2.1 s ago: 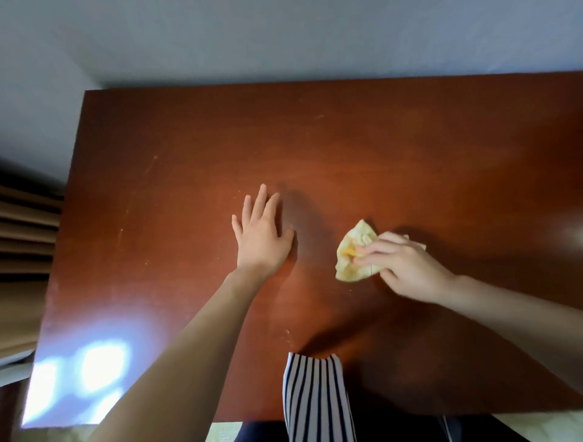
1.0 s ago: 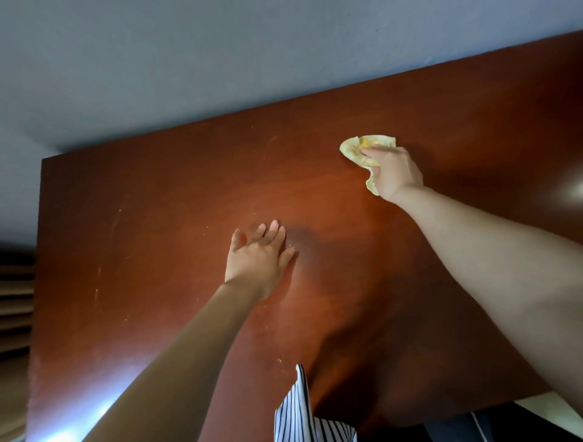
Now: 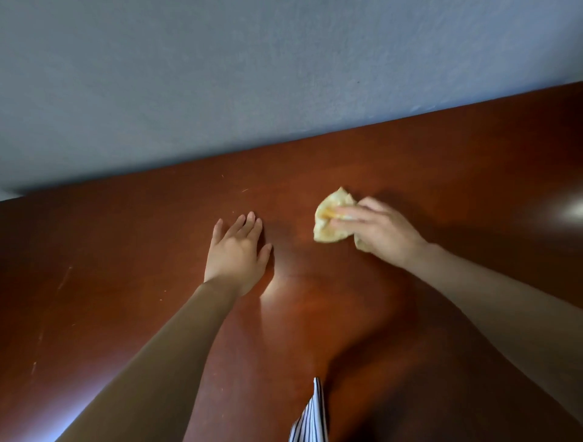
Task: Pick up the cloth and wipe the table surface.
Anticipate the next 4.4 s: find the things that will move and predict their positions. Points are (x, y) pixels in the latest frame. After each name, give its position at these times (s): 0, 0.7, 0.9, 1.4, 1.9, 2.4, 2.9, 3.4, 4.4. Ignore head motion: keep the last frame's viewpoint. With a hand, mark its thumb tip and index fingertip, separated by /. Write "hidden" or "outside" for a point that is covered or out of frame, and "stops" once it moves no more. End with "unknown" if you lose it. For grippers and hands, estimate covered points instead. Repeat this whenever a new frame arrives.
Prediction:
yellow cloth: (334, 217) (331, 136) (260, 165) (262, 164) (392, 133) (268, 171) (269, 216) (277, 292) outside
left hand: (266, 237)/(258, 211) (264, 238)/(260, 208) (265, 239)/(260, 208) (265, 245)/(260, 209) (267, 247)/(261, 210) (268, 247)/(260, 210) (273, 274)/(262, 237) (261, 354)/(262, 312) outside
right hand: (367, 235)/(338, 223) (346, 152)/(330, 130) (279, 173)/(253, 153) (288, 178)/(260, 161) (394, 160)/(385, 133) (290, 188)/(259, 171) (285, 232)/(260, 219) (291, 310)/(269, 300) outside

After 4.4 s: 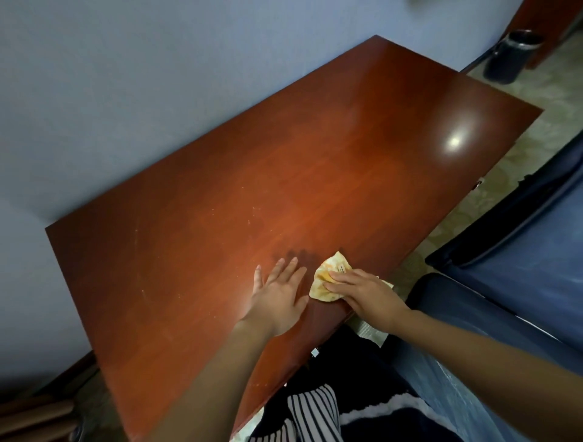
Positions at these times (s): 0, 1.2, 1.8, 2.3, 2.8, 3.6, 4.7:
yellow cloth: (330, 277) (295, 287) (319, 219) (238, 298) outside (216, 380) (166, 441)
left hand: (307, 290)/(304, 260) (290, 284)/(285, 258) (202, 316)/(170, 297) (155, 392)/(118, 405) (113, 414)/(153, 389) (127, 424)/(128, 414) (106, 439)/(138, 403)
right hand: (343, 290)/(323, 279) (310, 312)/(294, 305) (326, 220)/(318, 211) (258, 308)/(231, 302) (217, 426)/outside (258, 382)/(221, 389) (193, 441)/outside

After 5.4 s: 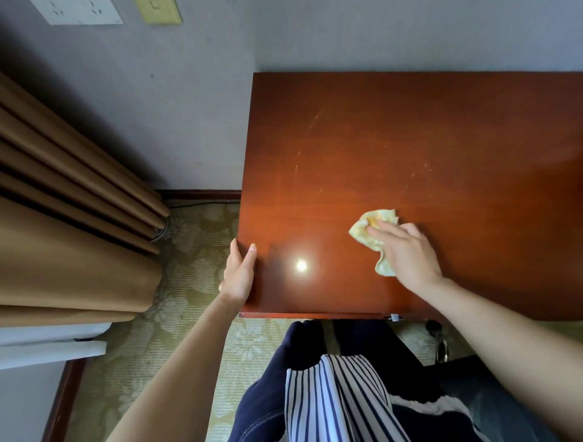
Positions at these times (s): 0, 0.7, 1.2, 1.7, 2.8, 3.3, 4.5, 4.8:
yellow cloth: (374, 231) (297, 251) (345, 276) (433, 241) (423, 276) (460, 264) (287, 229) (303, 189)
left hand: (254, 243)/(244, 236) (253, 239)/(233, 238) (255, 241)/(233, 239) (260, 241)/(232, 239) (257, 240)/(231, 238) (258, 239)/(231, 238) (268, 255)/(232, 236) (286, 277)/(230, 239)
right hand: (391, 243)/(370, 224) (306, 265)/(286, 250) (375, 306)/(348, 283) (432, 255)/(427, 235) (439, 303)/(427, 278) (454, 279)/(458, 265) (299, 238)/(279, 232) (313, 200)/(295, 184)

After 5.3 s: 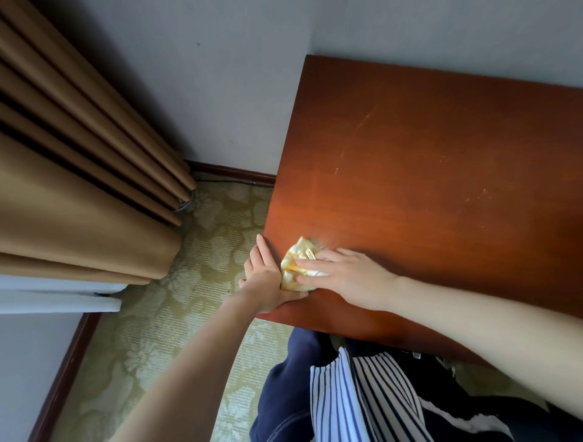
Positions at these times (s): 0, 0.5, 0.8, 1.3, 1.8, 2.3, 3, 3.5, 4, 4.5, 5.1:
yellow cloth: (300, 264) (325, 193) (327, 198) (344, 262) (341, 224) (343, 141) (347, 226) (386, 141) (365, 220) (394, 226) (503, 182)
left hand: (309, 290)/(253, 232) (308, 290)/(256, 232) (310, 289)/(253, 234) (332, 232)/(297, 174) (329, 229)/(302, 170) (330, 229)/(302, 167) (330, 229)/(302, 169) (329, 229)/(302, 168) (328, 228)/(303, 165) (346, 217)/(327, 162) (418, 232)/(394, 173)
right hand: (331, 271)/(293, 271) (343, 208)/(322, 186) (353, 216)/(322, 195) (378, 282)/(348, 274) (380, 236)/(345, 226) (361, 161)/(338, 137) (376, 223)/(339, 227) (406, 165)/(383, 139) (396, 226)/(356, 223) (424, 237)/(389, 225) (514, 214)/(494, 180)

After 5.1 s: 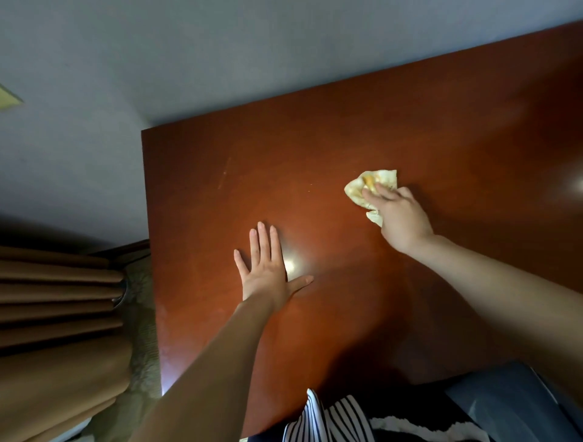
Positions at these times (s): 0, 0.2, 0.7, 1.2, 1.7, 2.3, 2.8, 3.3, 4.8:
yellow cloth: (370, 189) (352, 225) (348, 263) (418, 178) (327, 258) (338, 213) (351, 150) (306, 232) hidden
left hand: (313, 273)/(268, 225) (313, 273)/(268, 224) (313, 274)/(268, 224) (313, 273)/(269, 222) (311, 277)/(270, 223) (303, 255)/(273, 193) (299, 258)/(269, 186) (297, 259)/(269, 186) (307, 229)/(273, 176)
right hand: (390, 216)/(362, 189) (383, 244)/(343, 229) (388, 276)/(346, 270) (414, 203)/(411, 173) (352, 288)/(327, 270) (368, 227)/(338, 218) (367, 171)/(341, 153) (339, 246)/(311, 242) unknown

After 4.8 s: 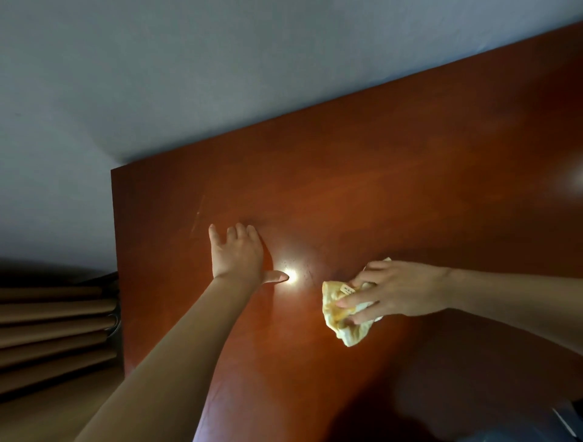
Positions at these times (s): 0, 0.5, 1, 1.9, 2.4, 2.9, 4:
yellow cloth: hidden (337, 143) (336, 169) (324, 186) (306, 110) (308, 211) (282, 118)
left hand: (287, 273)/(248, 215) (302, 254)/(274, 186) stops

